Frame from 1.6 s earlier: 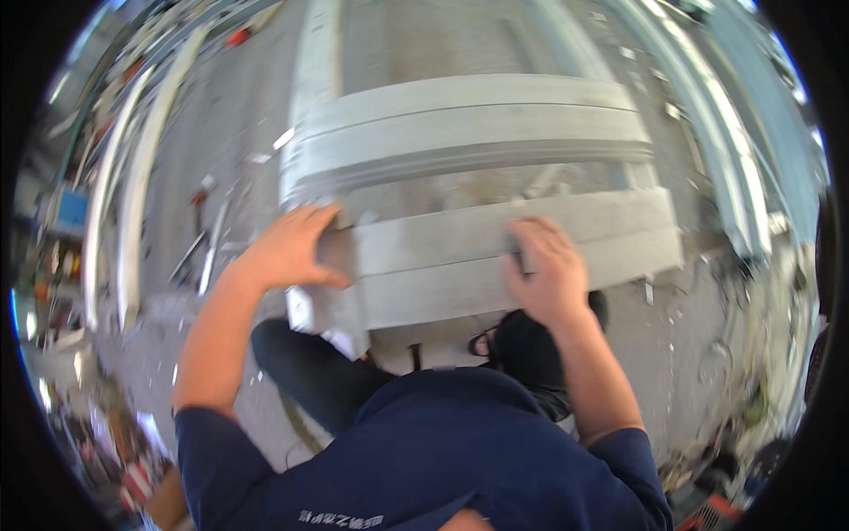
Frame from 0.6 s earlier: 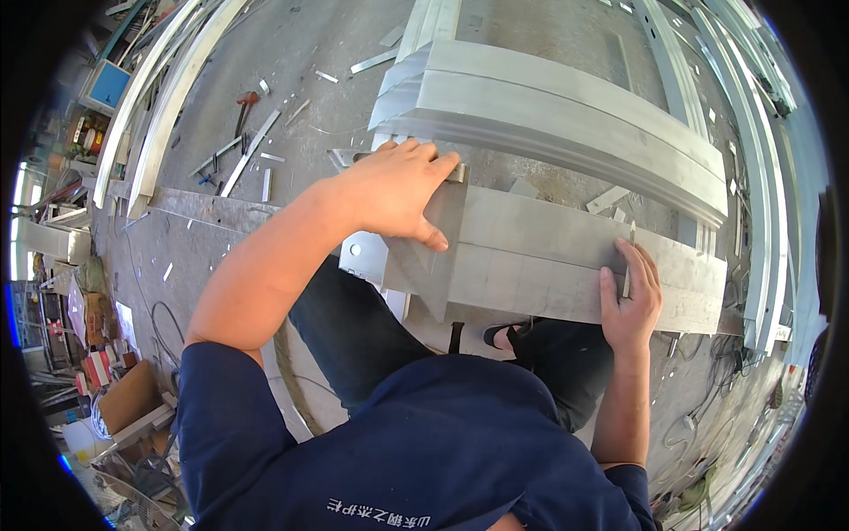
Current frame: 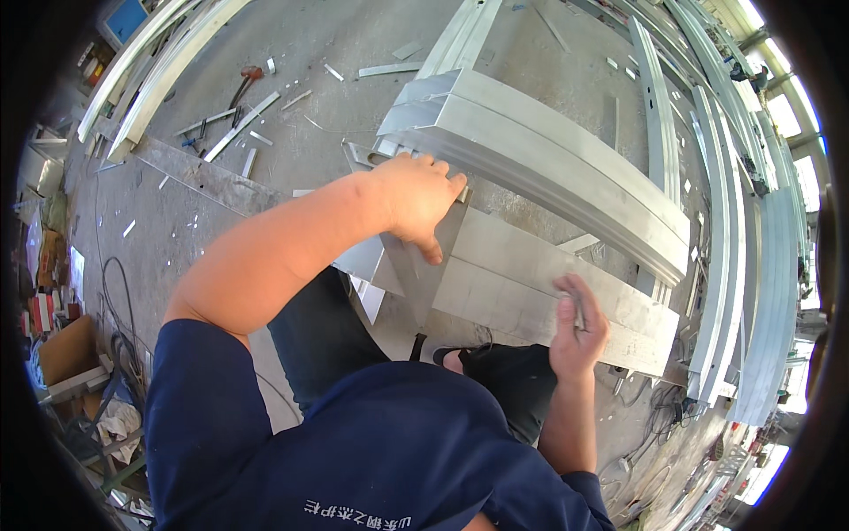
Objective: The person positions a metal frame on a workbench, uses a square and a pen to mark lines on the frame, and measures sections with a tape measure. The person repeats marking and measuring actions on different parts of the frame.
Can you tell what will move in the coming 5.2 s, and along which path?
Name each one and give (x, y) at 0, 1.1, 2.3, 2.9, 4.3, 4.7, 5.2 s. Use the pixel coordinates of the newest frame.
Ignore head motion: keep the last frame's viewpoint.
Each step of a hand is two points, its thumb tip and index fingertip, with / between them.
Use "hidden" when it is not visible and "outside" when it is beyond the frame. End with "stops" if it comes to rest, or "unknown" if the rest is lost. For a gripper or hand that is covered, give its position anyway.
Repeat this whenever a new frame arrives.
metal triangular try square: (418, 259) (416, 256) (392, 239) stops
slim marking pen: (576, 305) (479, 376) (528, 276) (528, 275) (528, 274) (522, 274) (515, 274)
left hand: (425, 258)/(450, 182) (424, 260)/(445, 187) (424, 194)/(430, 174) (422, 195)/(427, 175) (402, 237)/(430, 175) (402, 238)/(428, 173) (399, 236)/(416, 182)
right hand: (558, 297)/(562, 277) (466, 365)/(461, 346) (510, 297)/(519, 265) stops

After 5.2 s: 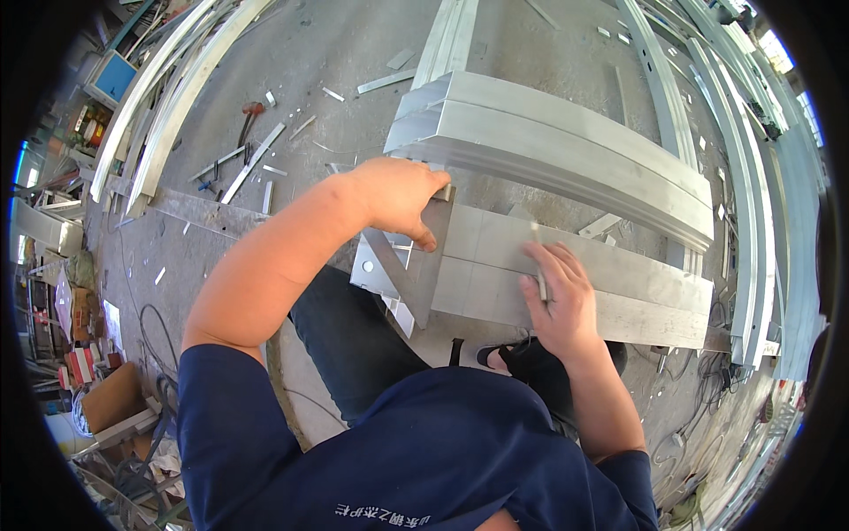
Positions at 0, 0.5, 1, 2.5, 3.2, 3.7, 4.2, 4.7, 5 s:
metal triangular try square: (411, 252) (411, 253) (409, 260) (623, 254) (549, 249) (538, 267) (543, 269) (544, 267) (548, 276)
slim marking pen: (540, 269) (476, 231) (445, 362) (613, 384) (590, 381) stops
left hand: (422, 249)/(430, 192) (426, 251)/(427, 196) (418, 248)/(431, 186) (668, 226)/(647, 215) (584, 210)/(566, 212) (575, 235)/(559, 211) (581, 232)/(567, 209) (579, 233)/(568, 209) (575, 272)/(573, 205)
right hand: (524, 281)/(527, 247) (467, 233)/(466, 214) (441, 353)/(440, 344) (593, 388)/(614, 377) (576, 388)/(589, 373) (580, 389)/(592, 372) stops

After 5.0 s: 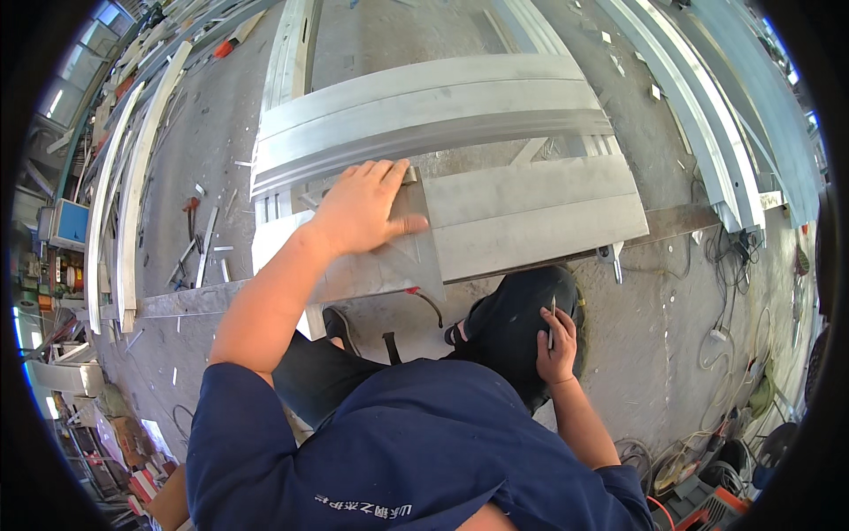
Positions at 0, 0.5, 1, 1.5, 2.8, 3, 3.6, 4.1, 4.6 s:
metal triangular try square: (401, 239) (401, 231) (401, 231) (400, 232) (423, 226) stops
slim marking pen: (552, 321) (484, 213) (451, 203) (551, 214) (534, 184) (534, 184) (527, 192) (523, 185) (523, 184)
left hand: (423, 223)/(400, 162) (432, 248)/(403, 161) unknown
right hand: (542, 334)/(545, 315) (476, 219)/(471, 201) (444, 209)/(438, 191) (537, 223)/(534, 204) (525, 198)/(524, 175) (524, 198)/(523, 175) (520, 199)/(519, 175) (513, 200)/(514, 174) (513, 202)/(514, 175)

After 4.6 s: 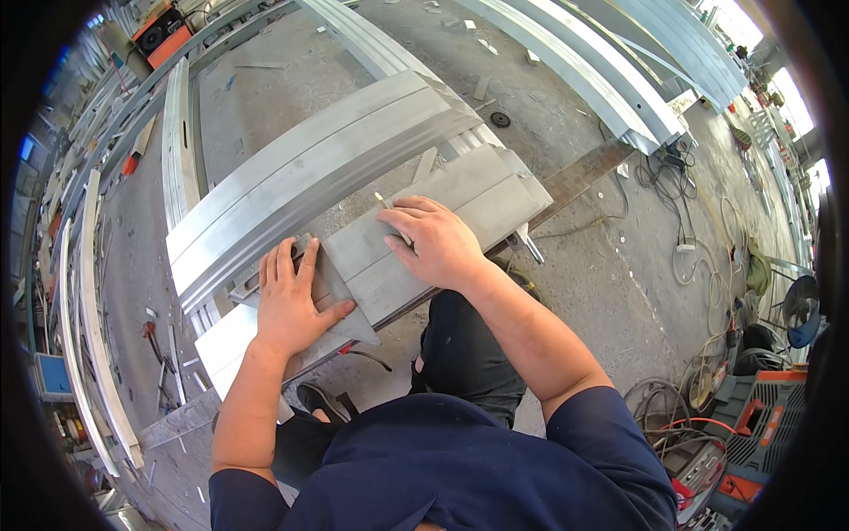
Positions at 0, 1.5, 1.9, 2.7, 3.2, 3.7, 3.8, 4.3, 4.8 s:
metal triangular try square: (321, 295) (322, 294) (323, 294) (312, 284) (275, 239) stops
slim marking pen: (394, 219) (396, 218) (395, 218) (433, 219) (451, 333) stops
left hand: (351, 306)/(310, 241) (355, 304)/(308, 240) (355, 305)/(314, 246) (335, 284)/(306, 229) (286, 230)/(278, 193) stops
right hand: (390, 239)/(382, 214) (391, 244)/(384, 213) (390, 245)/(385, 213) (415, 246)/(417, 216) (438, 364)/(445, 344) stops

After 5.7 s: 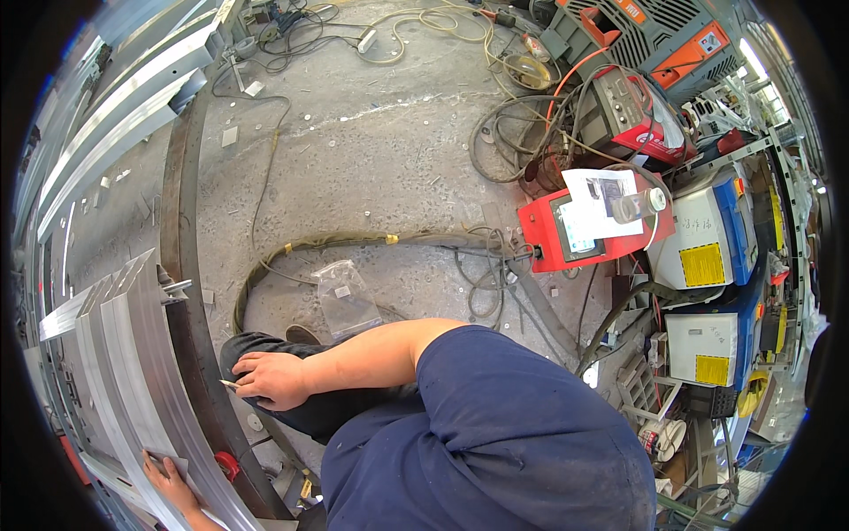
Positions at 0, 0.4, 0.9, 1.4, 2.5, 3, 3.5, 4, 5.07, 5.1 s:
left hand: (162, 459)/(143, 449) (162, 459)/(143, 450) (163, 459)/(142, 450) (162, 459)/(142, 450) (162, 459)/(142, 450) (163, 458)/(143, 449) (166, 459)/(144, 450) (166, 458)/(145, 450) (175, 472)/(152, 463) (175, 467)/(151, 458)

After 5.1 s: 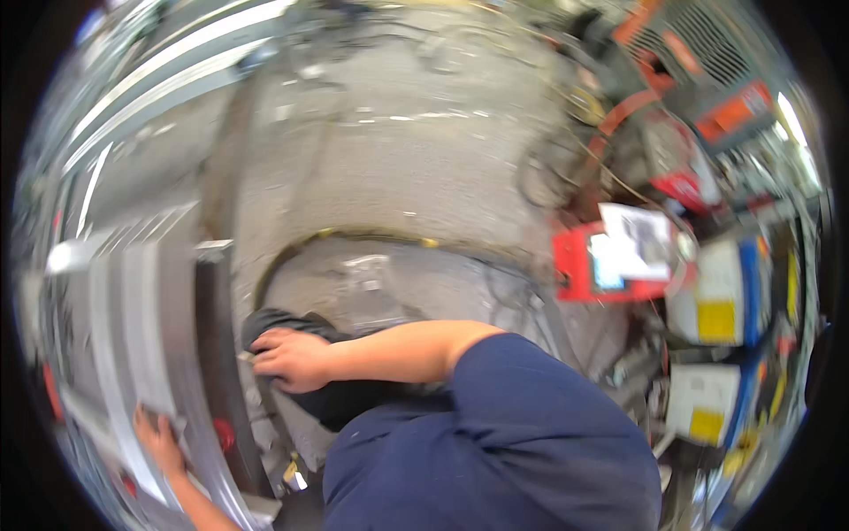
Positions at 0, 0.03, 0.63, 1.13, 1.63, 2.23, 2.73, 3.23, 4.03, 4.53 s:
slim marking pen: (249, 357) (249, 355) (274, 348) (278, 339) (282, 331) (259, 396) (238, 389) (262, 420) (165, 214) (167, 160)
red tape measure: (223, 434) (223, 434) (223, 434) (223, 434) (231, 420) (234, 413) (246, 421) (265, 443) (120, 308) (132, 201)
left hand: (160, 425)/(138, 411) (162, 420)/(138, 406) (173, 404)/(145, 398) (264, 424)/(233, 424) (258, 417)/(246, 406) (280, 421)/(270, 417) (272, 417)/(275, 403) (286, 427)/(286, 434) (228, 519)/(237, 520) (240, 529)/(250, 528)
right hand: (278, 381)/(261, 371) (279, 379)/(262, 368) (291, 365)/(269, 357) (297, 354)/(272, 346) (299, 345)/(275, 338) (264, 353)/(256, 385) (289, 414)/(248, 388) (307, 432)/(271, 416) (185, 232)/(159, 222) (175, 178)/(161, 168)

